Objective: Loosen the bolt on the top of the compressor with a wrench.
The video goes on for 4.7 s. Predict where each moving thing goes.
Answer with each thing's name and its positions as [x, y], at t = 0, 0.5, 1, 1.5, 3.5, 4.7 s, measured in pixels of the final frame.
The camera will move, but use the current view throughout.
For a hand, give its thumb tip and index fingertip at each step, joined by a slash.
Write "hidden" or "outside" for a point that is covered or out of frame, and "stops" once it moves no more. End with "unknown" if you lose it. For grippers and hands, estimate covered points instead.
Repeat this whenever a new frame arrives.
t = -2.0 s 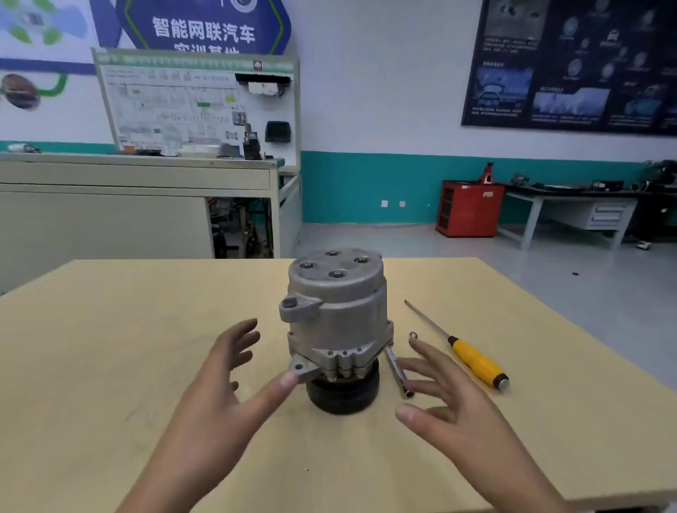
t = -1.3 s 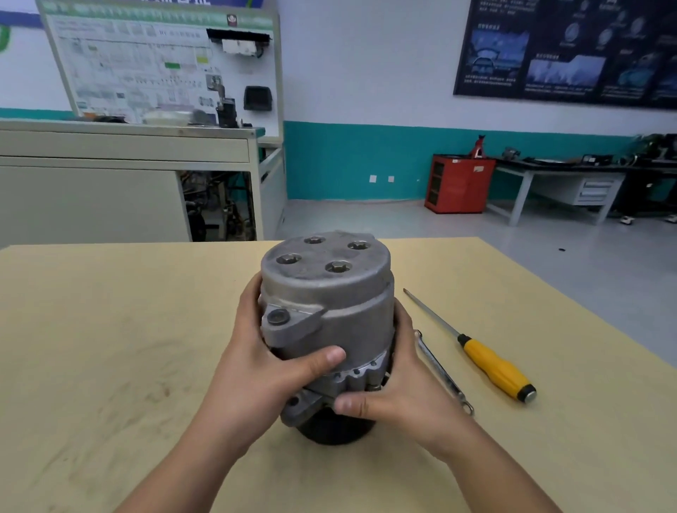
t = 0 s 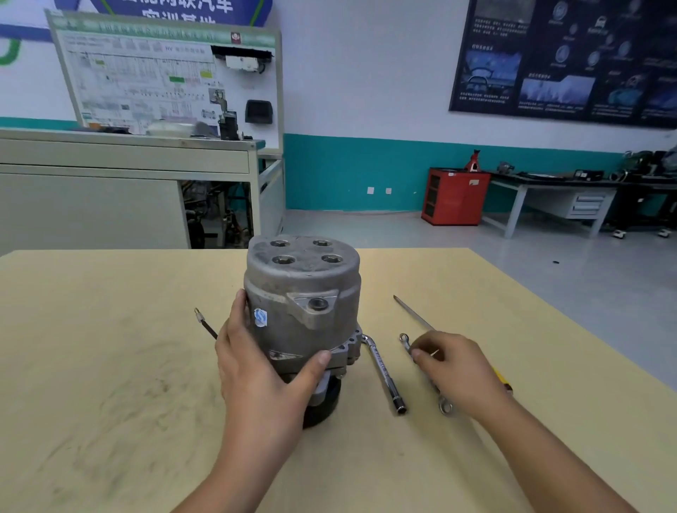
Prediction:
gray metal compressor: [303, 326] [287, 326] [300, 322] [291, 313] [289, 315] [298, 310]
silver double-ended ring wrench: [425, 372] [425, 362] [419, 257] [398, 219] [405, 264] [388, 252]
left hand: [328, 355]/[252, 283] [319, 360]/[235, 293] [337, 385]/[243, 290] [323, 261]/[289, 209] [324, 312]/[312, 269] [336, 329]/[317, 270]
right hand: [413, 349]/[408, 357] [431, 358]/[426, 352] [472, 197]/[426, 202] [471, 178]/[426, 200] [494, 238]/[451, 246] [437, 207]/[432, 225]

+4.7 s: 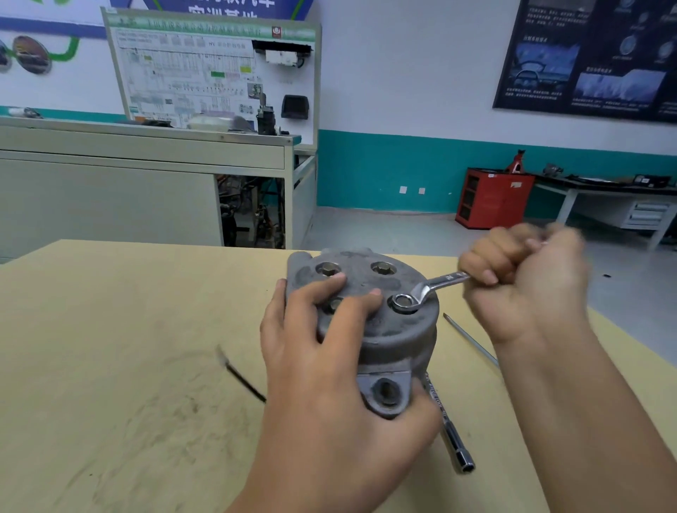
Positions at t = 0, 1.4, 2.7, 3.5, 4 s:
gray metal compressor: [368, 354] [354, 344] [359, 341] [358, 343] [349, 341]
silver double-ended ring wrench: [468, 275] [460, 258] [408, 235] [403, 245] [420, 220]
left hand: [417, 384]/[387, 297] [405, 371]/[372, 291] [407, 389]/[381, 296] [399, 388]/[384, 298] [399, 387]/[375, 294]
right hand: [537, 221]/[541, 247] [585, 225]/[536, 236] [475, 188]/[466, 201] [443, 197]/[450, 208] [472, 178]/[468, 183]

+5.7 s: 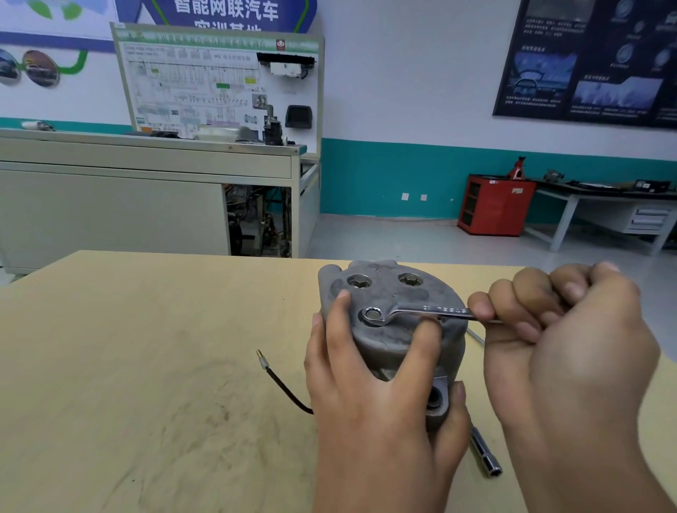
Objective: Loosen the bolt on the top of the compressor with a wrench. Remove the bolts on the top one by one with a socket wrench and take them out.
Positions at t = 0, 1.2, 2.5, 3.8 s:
gray metal compressor: [394, 362] [390, 364] [395, 374] [391, 376]
silver double-ended ring wrench: hidden [572, 321] [475, 402] [483, 407]
chrome L-shaped socket wrench: [477, 440] [477, 440] [477, 440] [432, 206]
left hand: [461, 387]/[442, 319] [449, 381]/[425, 314] [467, 400]/[432, 313] [353, 263]/[367, 261]

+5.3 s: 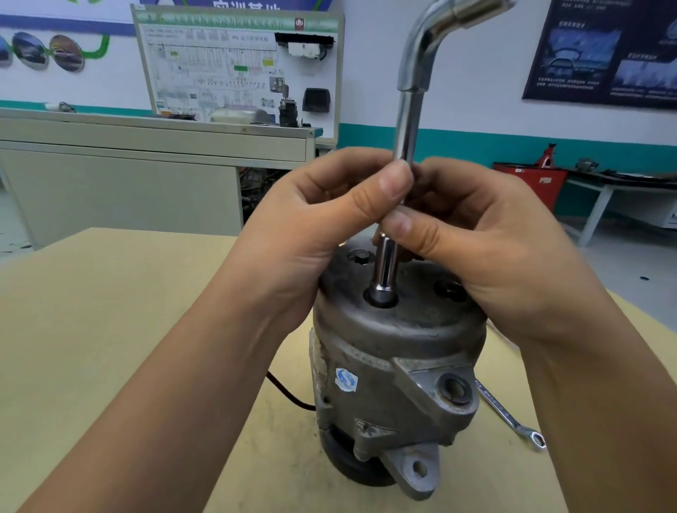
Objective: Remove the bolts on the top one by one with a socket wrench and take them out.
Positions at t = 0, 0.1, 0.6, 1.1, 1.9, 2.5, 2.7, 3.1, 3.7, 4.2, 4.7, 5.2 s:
chrome L-shaped socket wrench: [405, 137] [407, 137] [415, 134] [413, 143] [412, 146] [409, 147] [415, 146] [420, 143] [401, 141] [397, 169] [408, 140] [398, 146]
left hand: [403, 188]/[422, 181] [406, 185]/[424, 184] [405, 177]/[440, 192] [435, 202]/[416, 191] [436, 213]/[397, 215] [427, 198]/[422, 185] [413, 191]/[430, 158] [429, 200]/[440, 154] outside/[499, 17] outside/[544, 49] [453, 98]/[469, 100] [443, 141]/[435, 162]
right hand: [387, 222]/[371, 184] [394, 219]/[368, 188] [393, 244]/[359, 221] [389, 244]/[362, 225] [387, 245]/[355, 223] [374, 257]/[356, 219] [385, 256]/[362, 215] [375, 259]/[376, 223] [366, 248]/[356, 219] [384, 240]/[357, 238] [387, 233]/[352, 237] [360, 265]/[348, 238]

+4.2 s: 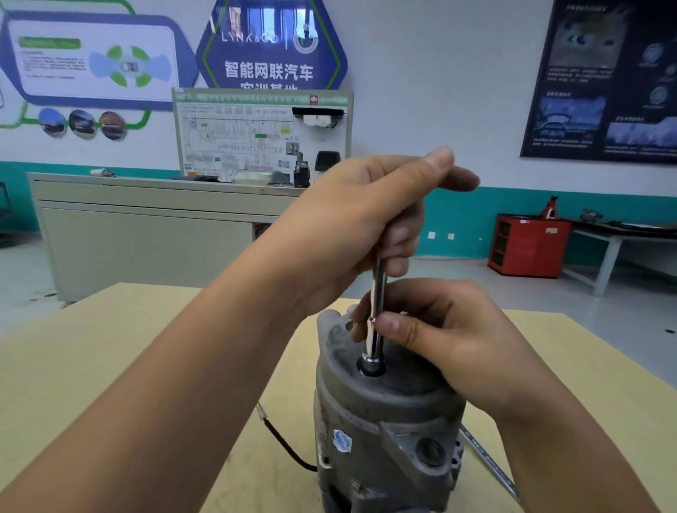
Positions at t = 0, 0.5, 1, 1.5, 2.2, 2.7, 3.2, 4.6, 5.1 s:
chrome L-shaped socket wrench: [380, 270] [387, 250] [380, 252] [383, 250] [386, 251] [384, 250] [385, 252] [381, 249] [390, 248]
left hand: [443, 158]/[478, 193] [413, 229]/[425, 229] [406, 261]/[407, 266] [396, 277]/[419, 276] [396, 301]/[403, 289] [388, 291]/[416, 286] [401, 310]/[410, 290] [391, 291]/[414, 278] [401, 307]/[384, 290]
right hand: [372, 322]/[349, 322] [374, 315]/[346, 319] [353, 342]/[344, 319] [372, 334]/[348, 330] [368, 346]/[354, 300] [372, 326]/[347, 287] [380, 321]/[347, 288] [375, 327]/[349, 281] [366, 337]/[358, 304]

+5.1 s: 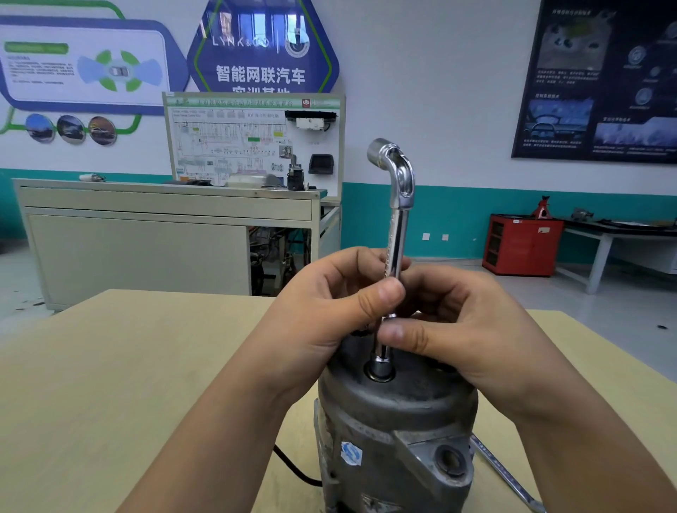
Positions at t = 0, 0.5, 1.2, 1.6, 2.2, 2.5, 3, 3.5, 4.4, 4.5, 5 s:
chrome L-shaped socket wrench: [396, 243] [389, 243] stops
left hand: [409, 305]/[389, 288] [384, 268]/[432, 272] [390, 290]/[396, 283] [389, 276]/[431, 271] [418, 304]/[413, 280] [419, 319]/[401, 278] [382, 269]/[415, 291] [402, 275]/[412, 282] [398, 274]/[412, 287] [398, 279]/[405, 288] [403, 286]/[413, 288]
right hand: [372, 338]/[363, 303] [380, 320]/[354, 269] [364, 339]/[356, 307] [375, 328]/[353, 274] [365, 335]/[343, 290] [369, 337]/[353, 306] [378, 326]/[346, 292] [374, 351]/[356, 309] [377, 332]/[350, 296] [368, 344]/[350, 303] [368, 337]/[352, 299]

